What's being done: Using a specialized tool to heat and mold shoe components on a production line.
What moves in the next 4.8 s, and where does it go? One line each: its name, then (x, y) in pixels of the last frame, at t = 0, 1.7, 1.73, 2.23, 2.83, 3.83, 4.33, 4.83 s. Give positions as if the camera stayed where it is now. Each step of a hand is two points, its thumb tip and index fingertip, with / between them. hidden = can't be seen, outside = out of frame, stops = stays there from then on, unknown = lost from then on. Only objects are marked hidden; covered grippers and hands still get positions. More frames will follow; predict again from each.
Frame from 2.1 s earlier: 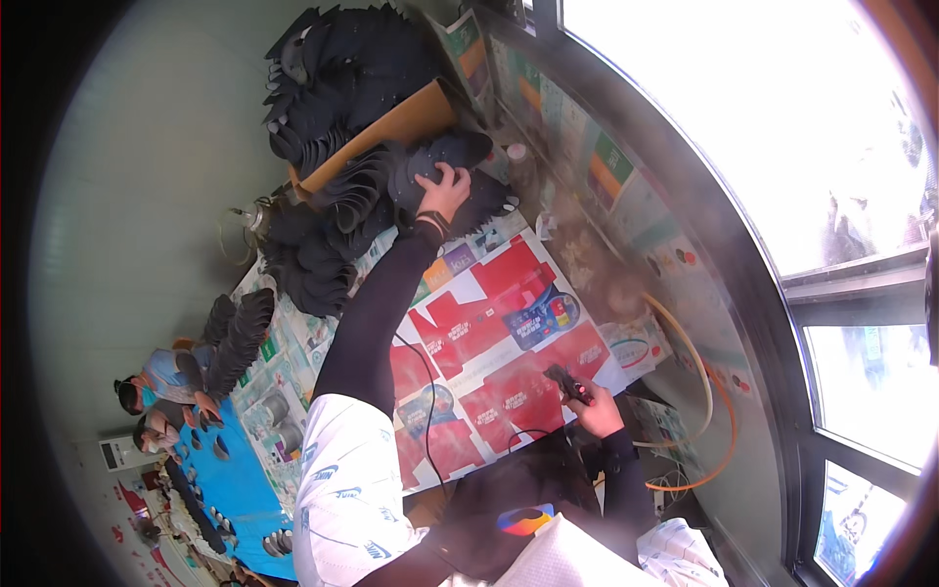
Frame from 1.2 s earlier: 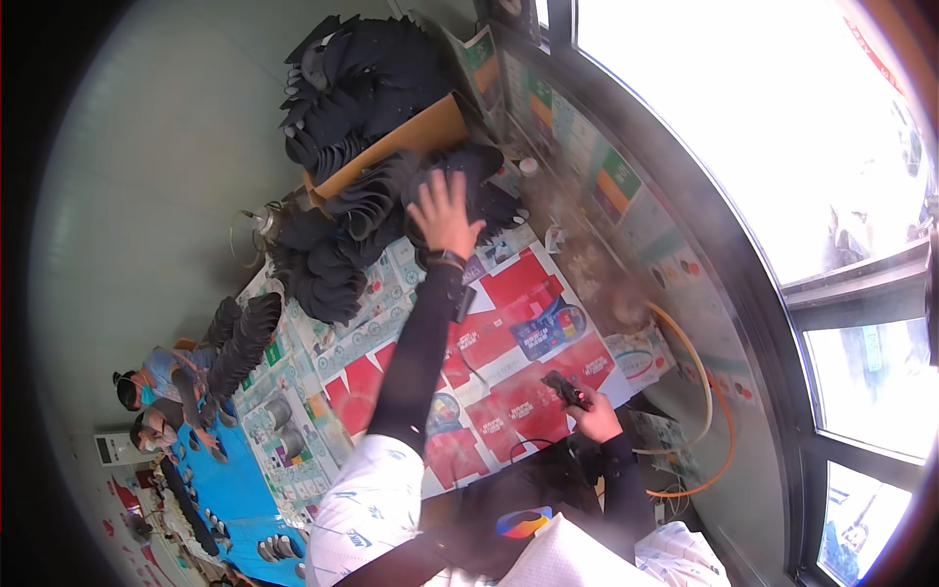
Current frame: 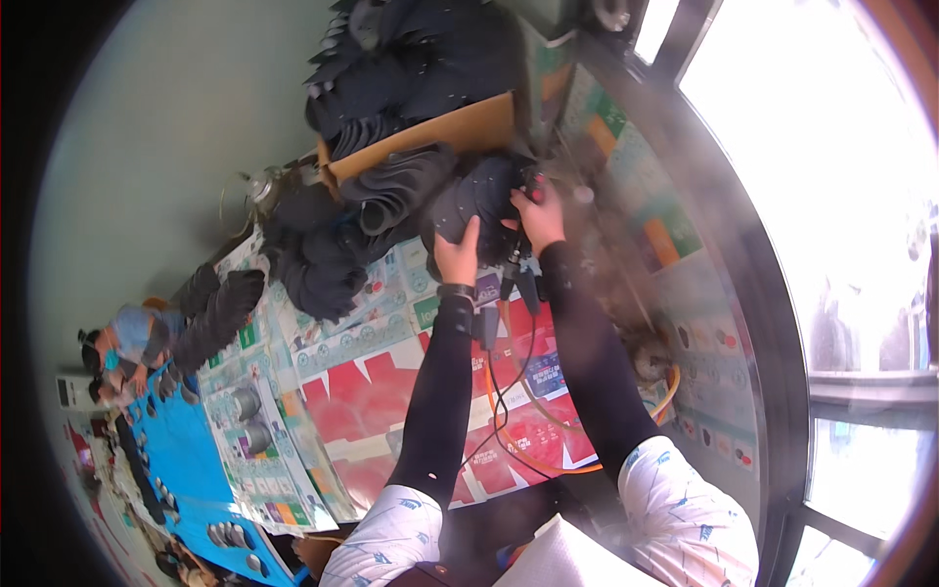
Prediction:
black spray gun with hoses: (533, 186) (551, 465) (551, 470) (551, 520) (572, 478) (421, 495) (386, 486) (383, 489)
small stack of black shoe pieces: (472, 205) (368, 328) (369, 327) (393, 310) stops
black shoe piece with white patch: hidden hidden hidden (366, 366) (350, 449) (370, 490) stops
left hand: (474, 211)/(455, 206) (378, 364)/(385, 358) (379, 363)/(384, 358) (385, 353)/(365, 316) (351, 423)/(338, 411) (379, 471)/(370, 464) (375, 468)/(379, 460) (381, 468)/(381, 457)
right hand: (515, 191)/(522, 181) (551, 484)/(550, 460) (550, 490)/(549, 466) (547, 538)/(546, 516) (571, 494)/(565, 477) (432, 505)/(432, 492) (387, 492)/(391, 483) (386, 493)/(389, 484)

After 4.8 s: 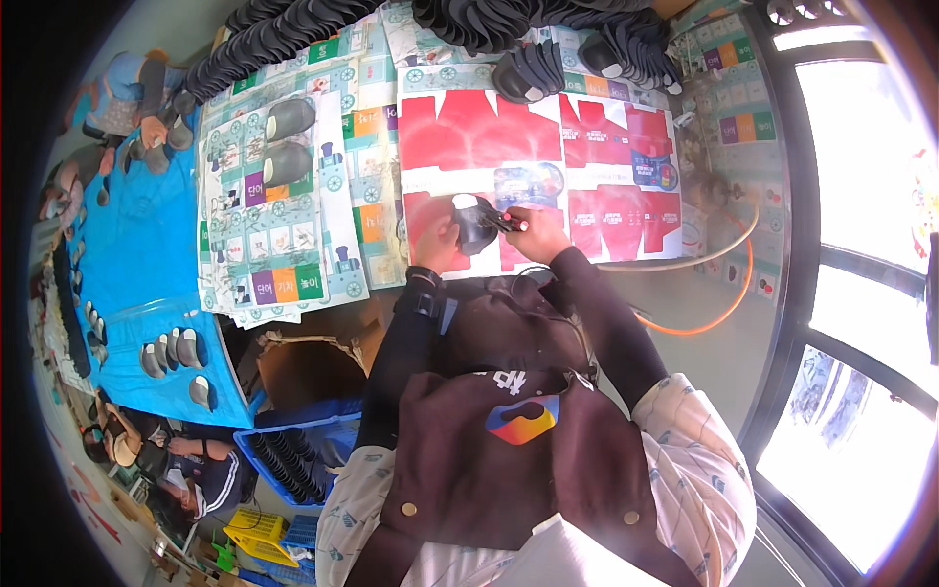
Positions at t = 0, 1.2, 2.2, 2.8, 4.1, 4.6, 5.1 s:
black spray gun with hoses: (502, 220) (512, 233) (511, 222) (498, 204) (538, 208) (574, 212) (590, 224)
black shoe piece with white patch: (471, 223) (474, 222) (468, 223) (473, 221) (471, 220) (289, 221) (288, 194)
left hand: (456, 222)/(449, 214) (449, 223)/(446, 221) (451, 223)/(437, 219) (390, 239)/(390, 238) (455, 224)/(446, 229) (286, 241)/(279, 244) (283, 218)/(275, 215)
right hand: (510, 222)/(509, 216) (519, 240)/(514, 229) (513, 235)/(506, 227) (502, 214)/(499, 211) (540, 226)/(536, 209) (579, 226)/(569, 215) (592, 241)/(588, 228)

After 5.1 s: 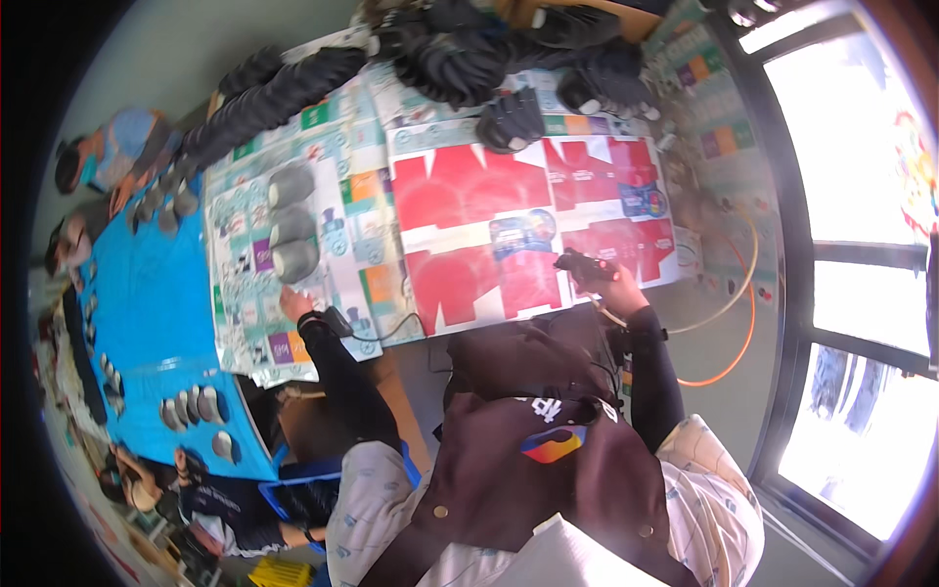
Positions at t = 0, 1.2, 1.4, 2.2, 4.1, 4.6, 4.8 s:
black spray gun with hoses: (585, 267) (591, 240) (559, 228) (529, 207) (549, 213) (543, 230) (535, 209)
black shoe piece with white patch: hidden (465, 234) (497, 227) (506, 222) (511, 222) (505, 223) (502, 224)
left hand: (294, 281)/(286, 277) (423, 242)/(410, 235) (468, 228)/(457, 220) (485, 224)/(475, 216) (494, 225)/(483, 215) (486, 227)/(473, 217) (466, 234)/(456, 224)
right hand: (588, 283)/(584, 271) (595, 254)/(590, 243) (566, 243)/(561, 233) (533, 213)/(534, 205) (557, 223)/(555, 217) (544, 238)/(540, 241) (538, 221)/(534, 222)

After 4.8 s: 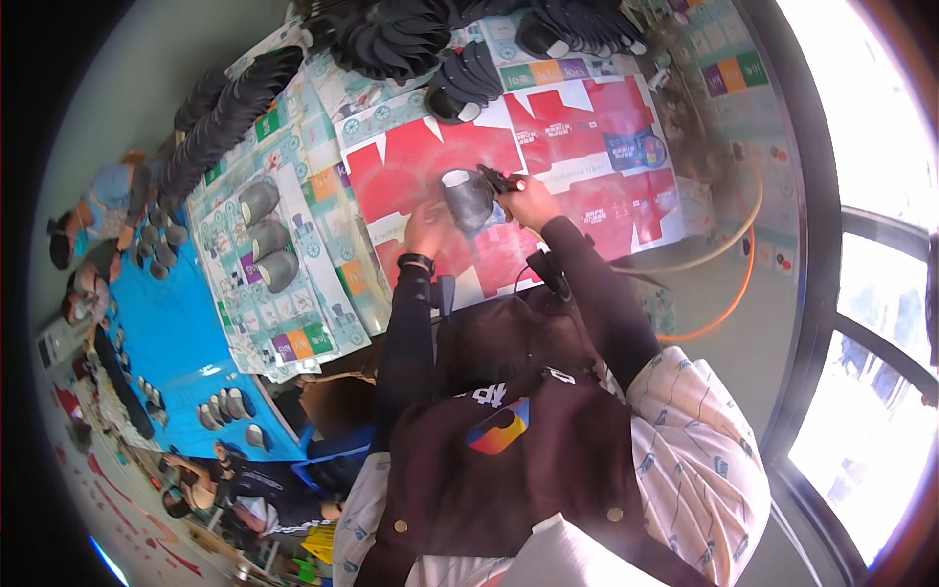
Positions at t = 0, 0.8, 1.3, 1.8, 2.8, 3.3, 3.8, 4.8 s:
black spray gun with hoses: (499, 181) (501, 177) (493, 201) (543, 191) (562, 199) (589, 225) (614, 246) (663, 211)
black shoe piece with white patch: (467, 200) (479, 194) (479, 194) (469, 199) (294, 293) stops
black shoe piece with white patch: hidden hidden hidden hidden hidden hidden (454, 98) (555, 221)
left hand: (440, 209)/(430, 198) (415, 217)/(414, 212) (415, 208)/(414, 207) (443, 199)/(436, 202) (310, 307)/(306, 311) (440, 122)/(438, 110) (478, 116)/(487, 101) (544, 200)/(536, 198)
right hand: (501, 195)/(501, 195) (512, 195)/(518, 199) (507, 211)/(506, 209) (552, 209)/(546, 190) (565, 219)/(559, 206) (589, 242)/(584, 221) (615, 264)/(614, 248) (665, 227)/(663, 216)

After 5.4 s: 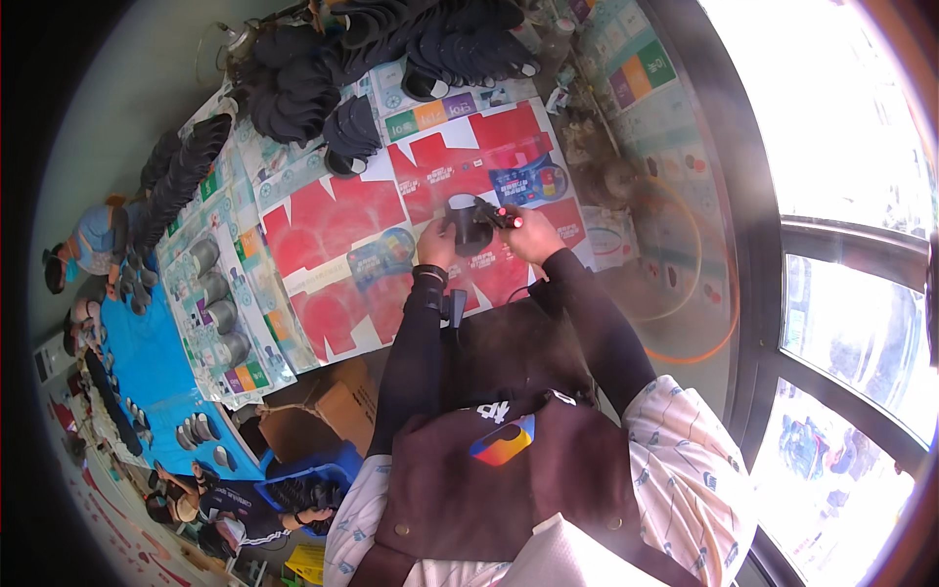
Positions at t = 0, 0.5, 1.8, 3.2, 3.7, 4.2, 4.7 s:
black spray gun with hoses: (499, 217) (506, 215) (506, 235) (483, 214) (484, 214) (489, 220) (506, 212)
left hand: (450, 220)/(445, 216) (450, 220)/(445, 215) (449, 224)/(443, 217) (434, 222)/(428, 219) (405, 227)/(404, 224) (407, 224)/(405, 223) (435, 226)/(429, 226)
right hand: (502, 228)/(501, 215) (507, 224)/(509, 214) (505, 243)/(506, 237) (488, 223)/(489, 222) (486, 228)/(490, 230) (490, 233)/(488, 225) (509, 219)/(509, 215)

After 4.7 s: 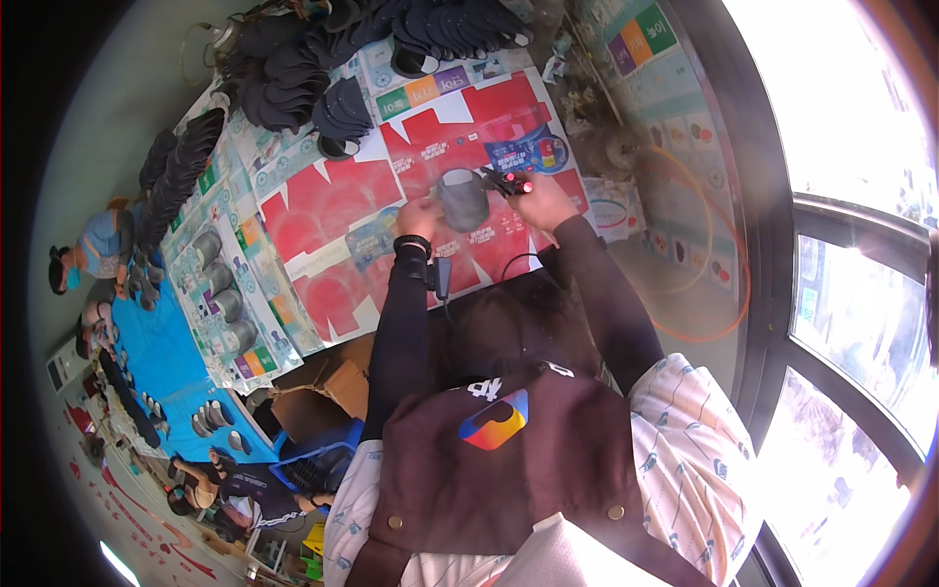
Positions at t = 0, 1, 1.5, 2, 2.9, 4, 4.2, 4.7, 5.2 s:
black spray gun with hoses: (506, 182) (544, 181) (453, 223) (476, 240) (476, 247) (349, 217) (345, 225) (350, 213) (358, 227)
black shoe piece with white patch: (462, 200) (285, 320) (255, 355) stops
black shoe piece with white patch: hidden hidden hidden hidden (307, 225) (361, 223) stops
left hand: (438, 198)/(432, 197) (291, 330)/(280, 325) (287, 352)/(282, 351) (302, 202)/(284, 186) (293, 219)/(284, 218) (342, 223)/(341, 219) stops
right hand: (510, 189)/(510, 185) (550, 198)/(537, 183) (458, 235)/(454, 223) (475, 258)/(472, 241) (472, 267)/(471, 250) (353, 228)/(359, 217) (348, 231)/(351, 220) (355, 223)/(359, 216) (359, 234)/(364, 225)

